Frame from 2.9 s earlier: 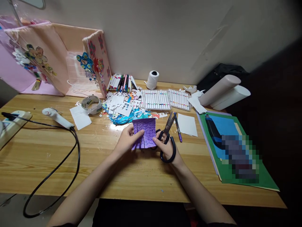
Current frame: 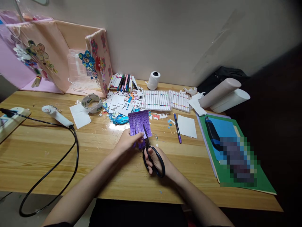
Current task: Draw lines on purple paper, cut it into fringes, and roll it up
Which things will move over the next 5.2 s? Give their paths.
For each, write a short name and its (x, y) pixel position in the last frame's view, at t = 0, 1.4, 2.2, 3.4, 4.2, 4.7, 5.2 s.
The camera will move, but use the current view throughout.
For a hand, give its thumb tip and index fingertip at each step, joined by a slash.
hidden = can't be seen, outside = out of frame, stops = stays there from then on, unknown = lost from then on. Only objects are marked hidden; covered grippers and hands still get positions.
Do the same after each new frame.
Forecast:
black-handled scissors: (149, 149) (148, 151) (150, 149) (168, 134) (168, 137) (150, 151) (149, 150)
purple patterned paper with wide fringes: (140, 125) (140, 131) (142, 134) (139, 129) (142, 127) (136, 125) (137, 125)
left hand: (146, 133)/(141, 137) (143, 131)/(138, 133) (145, 134)/(142, 135) (142, 128)/(138, 130) (149, 135)/(145, 139) (143, 129)/(140, 131) (144, 131)/(137, 135)
right hand: (148, 148)/(144, 157) (150, 151)/(142, 159) (149, 148)/(145, 158) (158, 132)/(156, 140) (155, 135)/(155, 141) (151, 148)/(145, 161) (151, 148)/(144, 160)

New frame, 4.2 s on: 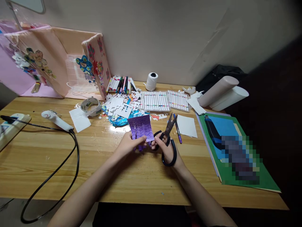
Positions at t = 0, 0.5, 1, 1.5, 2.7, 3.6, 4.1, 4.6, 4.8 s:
black-handled scissors: (167, 137) (150, 153) stops
purple patterned paper with wide fringes: (141, 129) (136, 127) (136, 126) (136, 127) (139, 128) (137, 135) (138, 136) stops
left hand: (148, 136)/(145, 140) (143, 131)/(139, 133) (143, 132)/(137, 137) (143, 132)/(137, 137) (147, 136)/(141, 139) (142, 131)/(138, 131) (143, 133)/(138, 132) (145, 135)/(141, 134) (145, 136)/(141, 134)
right hand: (154, 137)/(155, 142) (151, 150)/(145, 162) (151, 150)/(144, 162) (152, 150)/(146, 163) (150, 151)/(146, 159) (152, 154)/(145, 163) (148, 153)/(143, 162) (150, 152)/(145, 161) (147, 151)/(145, 159)

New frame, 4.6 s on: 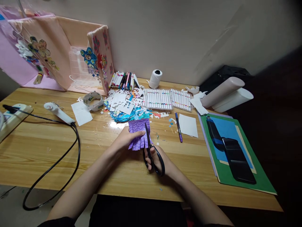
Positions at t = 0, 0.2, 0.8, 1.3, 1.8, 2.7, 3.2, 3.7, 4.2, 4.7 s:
black-handled scissors: (150, 148) (150, 148) (151, 148) (156, 141) (162, 137) (155, 144) (149, 148) stops
purple patterned paper with wide fringes: (139, 134) (139, 134) (140, 135) (135, 126) (143, 134) (133, 121) (135, 122) stops
left hand: (147, 132)/(142, 130) (147, 132)/(143, 130) (148, 134)/(144, 132) (141, 123)/(138, 123) (150, 133)/(146, 130) (142, 125)/(137, 128) (144, 127)/(140, 128) (144, 127)/(139, 129) (143, 127)/(136, 131) (145, 129)/(140, 130)
right hand: (151, 148)/(145, 157) (149, 147)/(145, 155) (149, 147)/(146, 155) (157, 139)/(149, 149) (151, 138)/(154, 141) (157, 138)/(145, 150) (152, 146)/(143, 158) (153, 146)/(143, 158) (148, 148)/(146, 158) (148, 148)/(144, 158)

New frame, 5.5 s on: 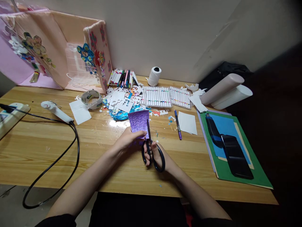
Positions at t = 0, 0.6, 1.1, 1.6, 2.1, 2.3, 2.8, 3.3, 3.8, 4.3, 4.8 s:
black-handled scissors: (151, 143) (152, 143) (153, 142) (154, 144) (159, 138) (160, 137) (157, 139) (155, 141) (153, 143) (164, 132) (162, 132)
purple patterned paper with wide fringes: (140, 124) (142, 126) (142, 128) (143, 129) (148, 126) (149, 126) (145, 128) (141, 132) (140, 130) (134, 121) (145, 132)
left hand: (148, 132)/(144, 133) (151, 135)/(148, 136) (152, 137)/(149, 139) (153, 138)/(151, 140) (147, 127)/(144, 132) (146, 127)/(144, 131) (148, 128)/(144, 133) (148, 129)/(143, 132) (148, 128)/(143, 130) (140, 120)/(137, 122) (150, 131)/(147, 132)
right hand: (153, 143)/(144, 152) (155, 141)/(144, 150) (156, 140)/(146, 149) (156, 139)/(146, 149) (161, 136)/(153, 147) (162, 135)/(154, 146) (158, 140)/(151, 147) (155, 142)/(149, 149) (159, 141)/(147, 150) (161, 130)/(155, 139) (152, 133)/(153, 140)

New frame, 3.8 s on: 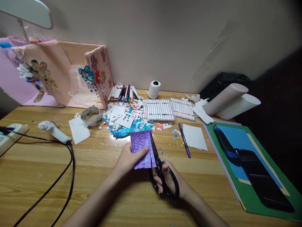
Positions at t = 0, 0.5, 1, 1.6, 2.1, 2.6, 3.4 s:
black-handled scissors: (159, 166) (170, 152) (168, 152) (167, 151) (166, 152) (167, 153) (198, 139)
purple patterned paper with wide fringes: (143, 149) (136, 140) (148, 152) (147, 152) (150, 162) (146, 162) (178, 144)
purple paper with narrow fringes: hidden (142, 158) hidden hidden hidden hidden (143, 151)
left hand: (151, 148)/(146, 149) (142, 138)/(139, 140) (154, 151)/(151, 151) (155, 150)/(153, 152) (150, 143)/(150, 150) (146, 141)/(144, 146) (139, 137)/(139, 137)
right hand: (165, 165)/(152, 174) (167, 149)/(161, 159) (156, 153)/(159, 161) (155, 154)/(158, 160) (154, 157)/(153, 160) (159, 154)/(159, 162) (179, 140)/(185, 149)

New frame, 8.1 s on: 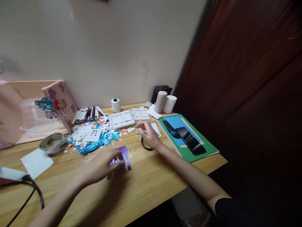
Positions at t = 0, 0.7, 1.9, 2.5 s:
purple paper with narrow fringes: (122, 157) (124, 167) stops
right hand: (139, 129)/(138, 127) (133, 143)/(130, 139) (134, 150)/(131, 147) (131, 156)/(127, 154)

